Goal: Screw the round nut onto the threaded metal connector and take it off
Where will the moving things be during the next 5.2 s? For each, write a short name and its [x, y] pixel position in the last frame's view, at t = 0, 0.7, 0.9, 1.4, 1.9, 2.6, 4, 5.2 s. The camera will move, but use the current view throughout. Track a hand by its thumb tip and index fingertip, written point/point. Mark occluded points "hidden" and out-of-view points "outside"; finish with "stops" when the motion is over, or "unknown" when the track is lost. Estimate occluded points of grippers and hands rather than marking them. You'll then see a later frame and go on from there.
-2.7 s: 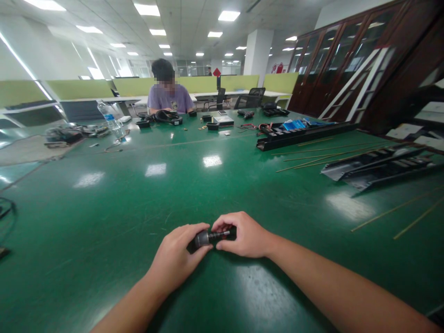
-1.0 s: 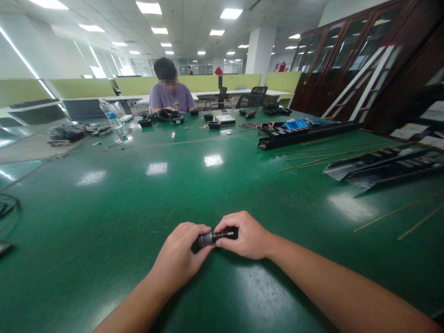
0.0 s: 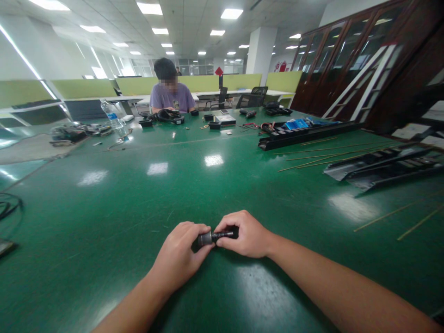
threaded metal connector: [206, 239] [206, 239] [206, 238] [205, 238] [204, 236] [203, 236] [201, 234] [198, 232]
small dark round nut: [215, 237] [215, 237] [215, 236] [216, 235] [216, 233] [217, 232] [217, 230] [219, 227]
left hand: [209, 244]/[209, 232] [209, 244]/[210, 232] [209, 244]/[210, 232] [209, 243]/[208, 230] [208, 241]/[208, 229] [207, 240]/[207, 228] [206, 240]/[206, 227] [203, 237]/[202, 225]
right hand: [219, 243]/[216, 239] [217, 246]/[216, 238] [217, 244]/[216, 238] [218, 241]/[216, 237] [218, 239]/[217, 236] [218, 238]/[217, 235] [218, 237]/[218, 233] [219, 233]/[219, 230]

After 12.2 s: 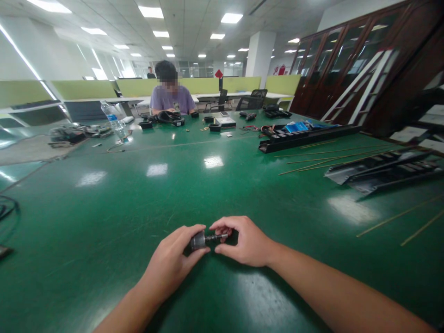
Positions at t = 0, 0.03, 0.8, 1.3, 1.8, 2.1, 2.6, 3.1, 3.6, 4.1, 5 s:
left hand: [204, 249]/[204, 230] [205, 250]/[205, 230] [207, 254]/[207, 238] [207, 253]/[207, 239] [207, 254]/[208, 239] [206, 253]/[208, 239] [206, 253]/[207, 239] [206, 250]/[206, 236] [205, 251]/[205, 237] stops
right hand: [218, 251]/[211, 233] [217, 251]/[210, 233] [217, 250]/[210, 243] [218, 248]/[210, 243] [218, 249]/[211, 244] [216, 251]/[213, 244] [216, 249]/[214, 245] [216, 247]/[213, 242] stops

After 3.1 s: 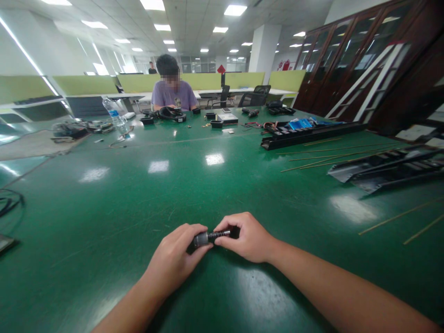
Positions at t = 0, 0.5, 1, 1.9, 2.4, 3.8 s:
threaded metal connector: [202, 240] [202, 239] [201, 239] [199, 238] [197, 237] [194, 234]
small dark round nut: [214, 236] [215, 235] [216, 235] [217, 234] [218, 232] [221, 228]
left hand: [207, 245]/[207, 231] [206, 246]/[207, 232] [206, 245]/[206, 232] [204, 244]/[204, 230] [202, 243]/[203, 229] [200, 240]/[199, 226]

